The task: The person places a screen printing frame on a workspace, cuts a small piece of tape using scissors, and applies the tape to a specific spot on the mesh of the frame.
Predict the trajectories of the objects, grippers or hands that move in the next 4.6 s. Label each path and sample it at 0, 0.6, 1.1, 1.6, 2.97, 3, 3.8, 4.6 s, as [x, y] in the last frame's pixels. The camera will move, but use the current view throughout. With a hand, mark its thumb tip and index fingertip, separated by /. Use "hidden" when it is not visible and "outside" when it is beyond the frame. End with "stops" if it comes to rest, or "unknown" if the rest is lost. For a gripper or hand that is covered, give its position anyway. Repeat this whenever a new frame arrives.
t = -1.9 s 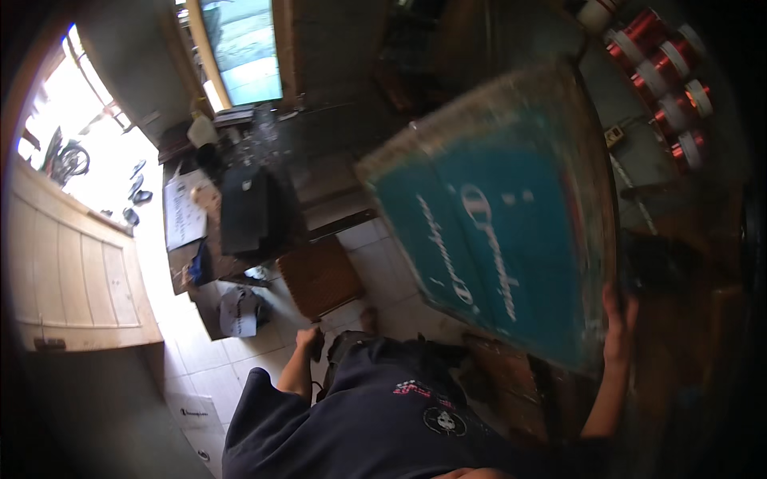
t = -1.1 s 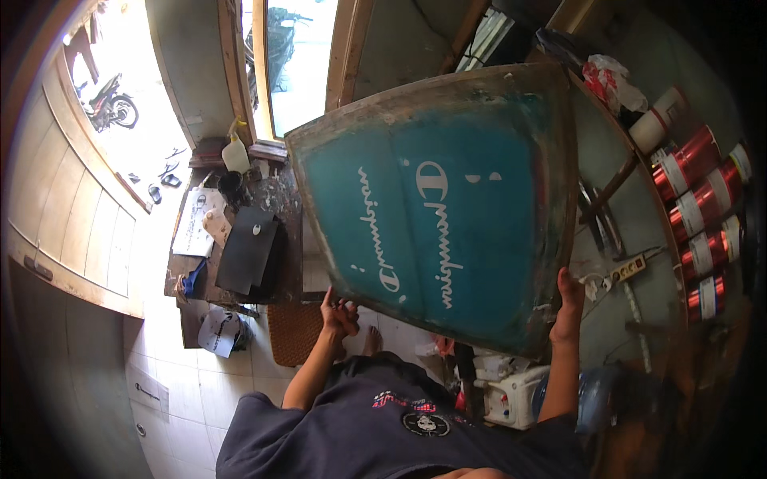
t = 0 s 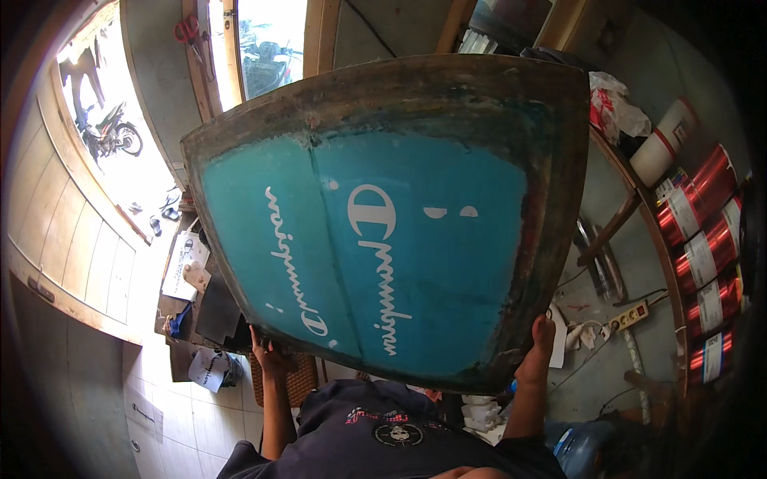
wooden screen printing frame with teal mesh: [369, 234] [369, 234] [372, 233] [372, 236] [338, 160] [336, 154] [284, 294] [342, 293]
small wooden squeegee: [280, 359] [274, 357] [273, 357] [271, 356] [319, 366] [324, 369] hidden hidden
left hand: [252, 330]/[267, 321] [248, 334]/[244, 318] [242, 329]/[243, 316] [240, 332]/[234, 319] [273, 336]/[309, 340] [280, 338]/[316, 342] [187, 384]/[202, 373] [274, 344]/[278, 357]
right hand: [538, 315]/[533, 338] [539, 324]/[527, 311] [544, 323]/[529, 307] [540, 319]/[527, 304] [654, 70]/[626, 44] [650, 59]/[620, 33] [178, 197]/[249, 164] [356, 218]/[377, 216]

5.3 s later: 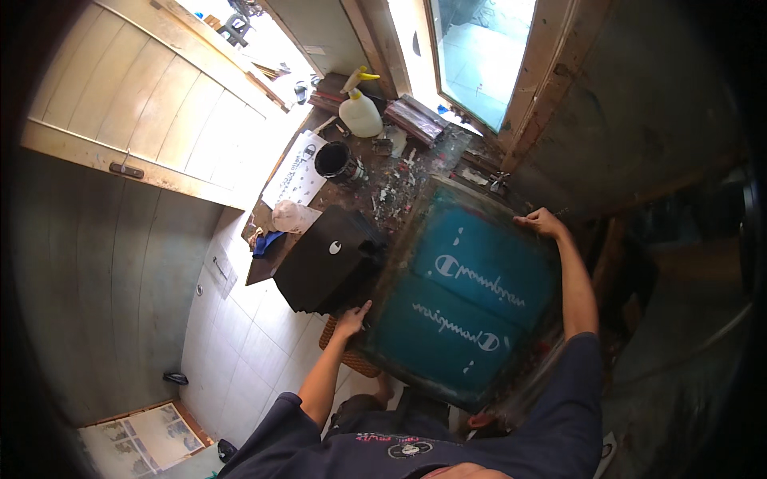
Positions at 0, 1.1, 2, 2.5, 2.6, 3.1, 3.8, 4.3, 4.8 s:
wooden screen printing frame with teal mesh: [465, 293] [462, 297] [456, 301] [451, 298] [452, 302] [452, 311] [461, 300] stops
small wooden squeegee: hidden hidden hidden hidden [286, 263] [299, 282] stops
left hand: [371, 301]/[364, 317] [382, 301]/[368, 316] [378, 302]/[368, 311] [310, 247]/[306, 258] [308, 250]/[302, 256] [350, 332]/[347, 335] [367, 299]/[354, 281] [368, 298]/[355, 280] [374, 305]/[361, 284]
right hand: [515, 221]/[530, 232] [510, 230]/[527, 219] [513, 225]/[526, 214] [450, 390]/[447, 387] [426, 413]/[423, 411] [380, 409]/[382, 413] [399, 399]/[400, 401] [447, 418]/[447, 420] [588, 376]/[600, 377]

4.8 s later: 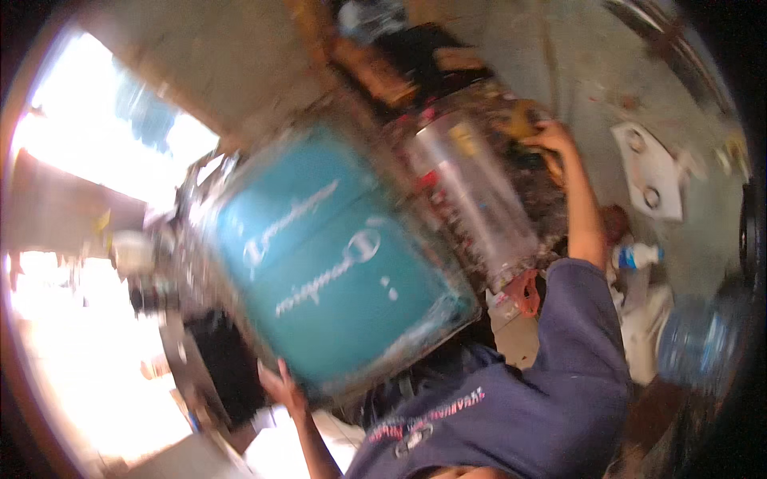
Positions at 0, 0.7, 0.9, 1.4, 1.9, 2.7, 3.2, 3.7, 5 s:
yellowish roll of clear tape: [523, 122] [435, 234] [396, 333] [378, 348] [344, 367] [359, 373] [346, 354] [353, 351] [384, 376]
left hand: [280, 360]/[260, 359] [458, 338]/[447, 288] [421, 377]/[400, 366] [417, 384]/[381, 387] [381, 399]/[345, 406] [383, 403]/[357, 415] [389, 392]/[373, 396] [399, 393]/[380, 397] [393, 413]/[381, 412]
right hand: [525, 139]/[535, 126] [466, 306]/[470, 270] [429, 388]/[413, 345] [408, 388]/[386, 337] [351, 346]/[346, 341] [351, 411]/[327, 378] [358, 383]/[352, 370] [364, 374]/[361, 366] [383, 381]/[370, 379]

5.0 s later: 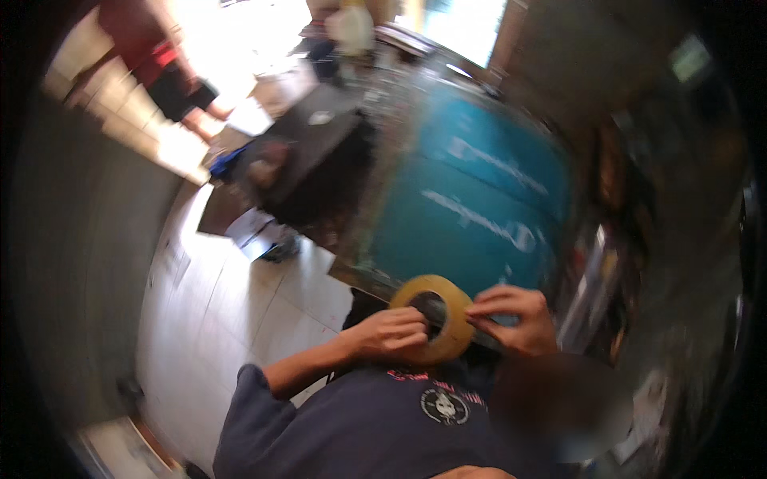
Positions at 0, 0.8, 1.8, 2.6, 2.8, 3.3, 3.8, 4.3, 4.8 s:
yellowish roll of clear tape: [431, 319] [416, 315] [383, 303] [393, 354] [403, 358] [441, 362] [566, 271] [643, 263] [630, 256]
small piece of clear tape: hidden hidden hidden hidden hidden hidden [581, 357] [599, 361] [605, 349]
left hand: [415, 349]/[418, 339] [414, 354]/[396, 317] [410, 321]/[389, 292] [410, 442]/[466, 451] [421, 446]/[463, 462] [459, 466]/[480, 436] [582, 322]/[600, 327] [643, 291]/[648, 278] [629, 276]/[638, 271]
right hand: [475, 320]/[473, 308] [478, 321]/[473, 320] [457, 326]/[454, 322] [529, 455]/[533, 452] [535, 466]/[544, 462] [554, 466]/[554, 463] [591, 359]/[592, 353] [604, 369]/[603, 362] [610, 353]/[608, 346]

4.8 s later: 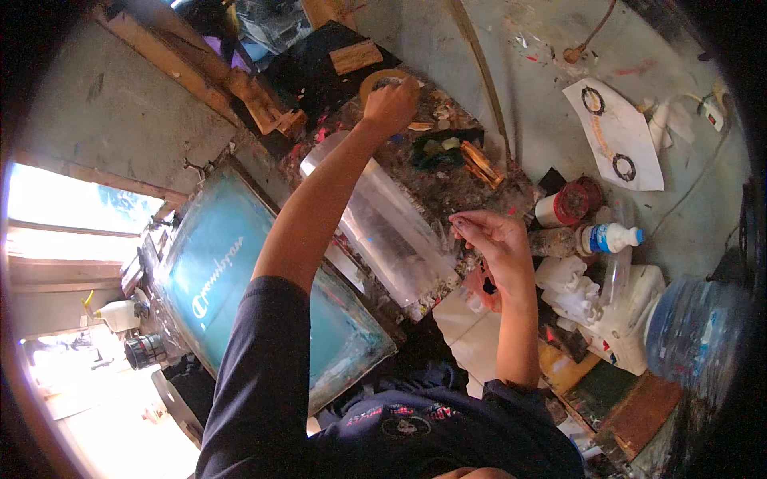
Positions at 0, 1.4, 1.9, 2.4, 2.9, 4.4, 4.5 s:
small piece of clear tape: [451, 230] [302, 376] [334, 366] [316, 376] [223, 380] hidden hidden
left hand: [408, 103]/[407, 84] [300, 374]/[301, 372] [330, 368]/[328, 361] [304, 392]/[305, 382] [221, 383]/[223, 379] [218, 394]/[221, 392] [214, 396]/[216, 393]
right hand: [462, 226]/[453, 217] [311, 391]/[311, 370] [350, 378]/[348, 370] [327, 370]/[329, 366] [141, 326]/[148, 317] unknown

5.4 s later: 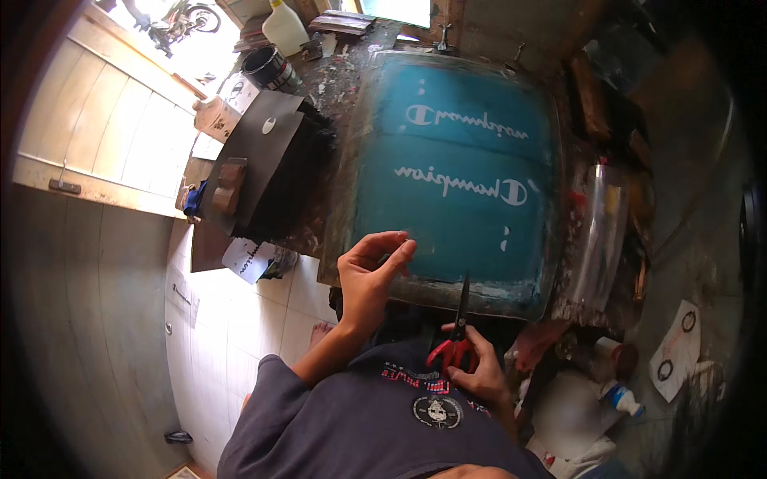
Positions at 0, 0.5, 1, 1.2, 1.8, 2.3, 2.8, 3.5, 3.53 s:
red-handled scissors: [458, 333] [462, 332] [444, 351] [436, 348] [429, 350] [422, 329] [412, 324] [411, 317] [411, 317]
small piece of clear tape: [411, 239] [416, 245] [403, 243] [388, 251] [373, 258] [387, 267] [388, 273] stops
left hand: [409, 247]/[406, 238] [414, 253]/[404, 241] [400, 253]/[392, 241] [385, 262]/[374, 249] [373, 272]/[359, 253] [374, 273]/[369, 270] [377, 276]/[374, 274] stops
right hand: [446, 368]/[449, 330] [460, 363]/[460, 322] [438, 367]/[444, 332] [433, 366]/[440, 340] [427, 374]/[428, 355] [408, 358]/[416, 344] [397, 351]/[408, 340] [396, 340]/[406, 334] [396, 341]/[406, 334]

